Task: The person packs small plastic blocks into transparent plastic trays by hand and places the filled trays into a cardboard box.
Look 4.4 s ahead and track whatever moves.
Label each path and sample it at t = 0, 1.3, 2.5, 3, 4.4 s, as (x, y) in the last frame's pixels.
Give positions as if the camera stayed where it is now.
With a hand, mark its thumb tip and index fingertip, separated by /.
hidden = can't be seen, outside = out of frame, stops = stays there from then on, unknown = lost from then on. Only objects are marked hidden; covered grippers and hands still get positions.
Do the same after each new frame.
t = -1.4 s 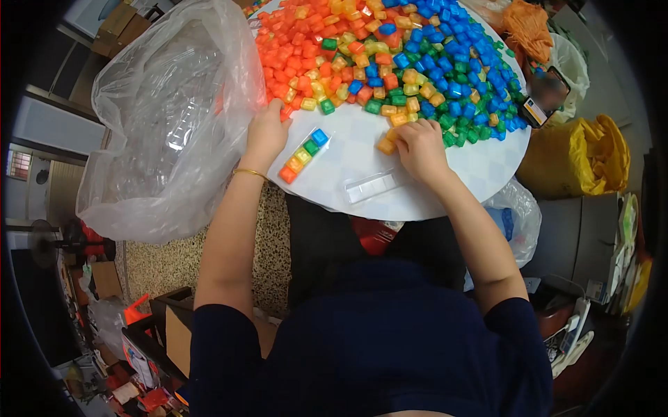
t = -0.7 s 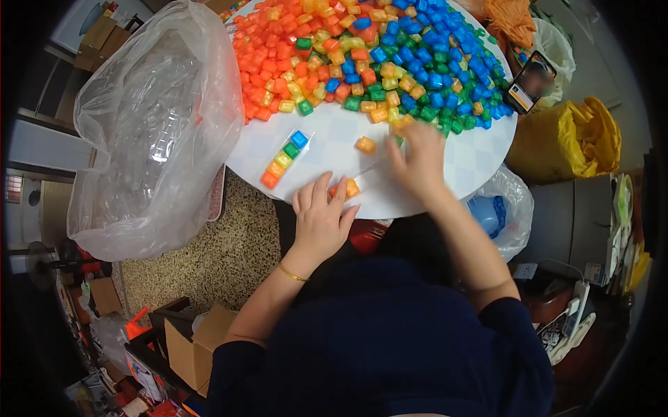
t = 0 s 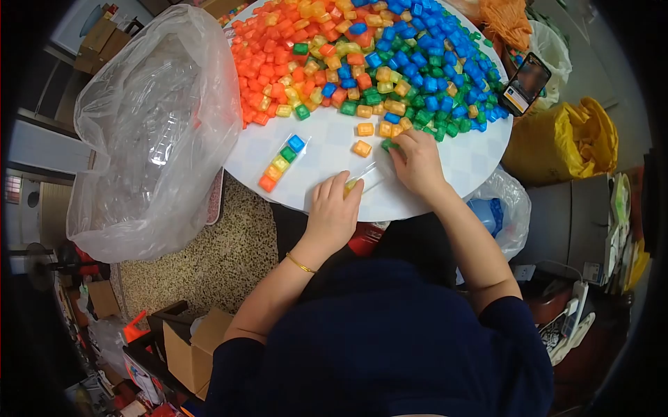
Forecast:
clear plastic tray: (355, 186) (351, 185) (277, 165) stops
green plastic block: (388, 145) (359, 177) (283, 157) stops
blue plastic block: hidden (366, 168) (292, 146) stops
left hand: (356, 202)/(359, 183) (346, 192)/(342, 169) (149, 208)/(140, 200) (121, 176)/(123, 179) (334, 222)/(328, 188)
right hand: (395, 153)/(393, 142) (372, 162)/(372, 151) (392, 155)/(392, 152) (379, 154)/(380, 151) (350, 228)/(351, 225)

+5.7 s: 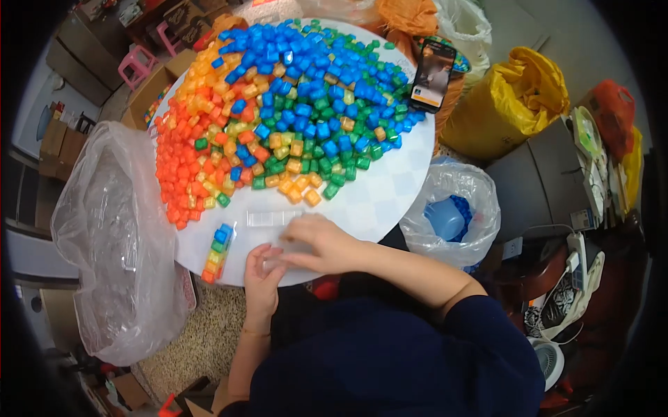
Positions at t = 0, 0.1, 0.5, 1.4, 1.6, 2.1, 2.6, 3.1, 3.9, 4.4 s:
clear plastic tray: (292, 257) (292, 260) (292, 270) (324, 255) (324, 255) (324, 255) (324, 255) (312, 259) (304, 252) (299, 257)
clear plastic tray: (289, 259) (289, 261) (277, 278) (282, 243) (283, 242) (284, 242) (284, 242) (279, 243) (264, 251) (264, 251)
left hand: (285, 267)/(269, 243) (292, 263)/(277, 239) (285, 276)/(273, 257) (277, 256)/(266, 245) (278, 256)/(268, 246) (278, 257)/(269, 247) (279, 257)/(271, 248) (294, 259)/(284, 239) (252, 175)/(251, 173) (286, 261)/(278, 246)
right hand: (288, 262)/(289, 250) (298, 273)/(298, 264) (296, 271)/(295, 269) (428, 77)/(436, 80) (428, 75)/(436, 77) (431, 84)/(439, 86) (422, 110)/(431, 116) (338, 253)/(326, 228) (261, 175)/(263, 173) (307, 264)/(302, 254)

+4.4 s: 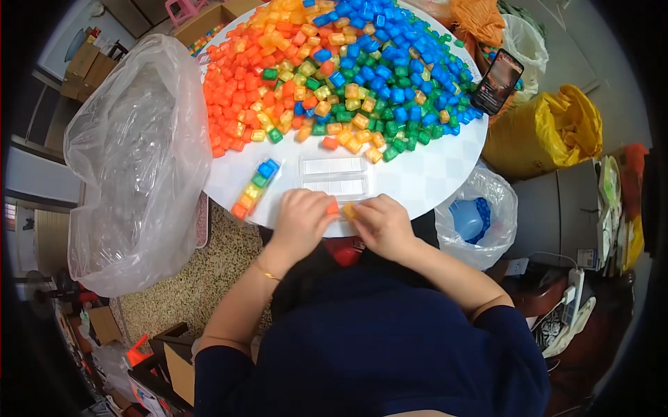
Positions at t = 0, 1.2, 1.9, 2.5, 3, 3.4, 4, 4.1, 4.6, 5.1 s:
clear plastic tray: (338, 214) (351, 202) (343, 206) (350, 214) (350, 231) (250, 187) stops
clear plastic tray: (335, 188) (335, 188) (335, 188) (335, 188) (323, 192) (340, 210) (341, 212) (345, 216) (345, 216) (324, 210)
red-orange plastic block: (332, 208) hidden hidden hidden hidden hidden hidden (231, 212) stops
orange plastic block: (349, 211) hidden hidden hidden hidden (236, 203) stops
green plastic block: hidden (384, 174) hidden hidden (362, 228) (249, 185) (253, 182) stops
blue plastic block: hidden hidden (368, 200) (372, 209) (373, 222) (257, 175) (262, 172) stops
red-orange plastic block: (330, 143) (330, 143) (330, 143) (330, 143) (330, 143) (330, 143) (330, 143) (330, 143) (326, 155) (332, 176)
orange plastic block: hidden hidden hidden hidden hidden hidden hidden hidden (325, 138) (348, 163)
left hand: (331, 212)/(329, 195) (354, 218)/(357, 195) (355, 220)/(358, 200) (361, 230)/(361, 205) (354, 242)/(353, 221) (248, 202)/(228, 177) (284, 198)/(272, 169) (315, 207)/(312, 187) (331, 182)/(327, 170) (340, 217)/(329, 192)
right hand: (353, 219)/(351, 208) (383, 189)/(387, 173) (373, 207)/(379, 199) (377, 209)/(378, 202) (339, 190)/(334, 181) (361, 220)/(356, 213) (365, 221)/(359, 207) (369, 189)/(365, 177) (333, 149)/(329, 139) (340, 174)/(344, 156)

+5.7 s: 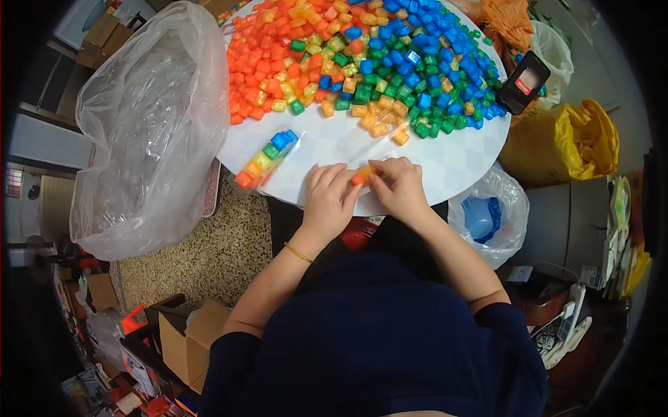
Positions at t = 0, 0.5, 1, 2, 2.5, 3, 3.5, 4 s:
clear plastic tray: (264, 160) (264, 160) (264, 160) (264, 160) (264, 160) (271, 156) (278, 152) (158, 325)
clear plastic tray: (352, 182) (347, 182) (368, 181) (373, 176) (376, 177) (273, 153) (268, 150) (153, 331)
red-orange plastic block: (357, 179) (349, 183) hidden hidden hidden (260, 177) hidden hidden
orange plastic block: (367, 172) (359, 179) (363, 185) hidden hidden (265, 167) hidden hidden
green plastic block: hidden hidden hidden (421, 144) (382, 178) (283, 145) (281, 138) (153, 323)
blue plastic block: hidden hidden hidden hidden (421, 104) (292, 133) (288, 128) (146, 314)
left hand: (357, 188)/(354, 171) (349, 184)/(343, 176) (364, 198)/(364, 177) (368, 195)/(373, 172) (373, 193)/(380, 170) (289, 174)/(267, 145) (281, 169)/(266, 142) (174, 332)/(157, 328)
right hand: (371, 180)/(373, 167) (369, 173)/(377, 175) (402, 116)/(403, 111) (412, 150)/(420, 142) (417, 118)/(422, 105) (399, 162)/(399, 152) (373, 174)/(375, 173) (359, 158)/(359, 156)

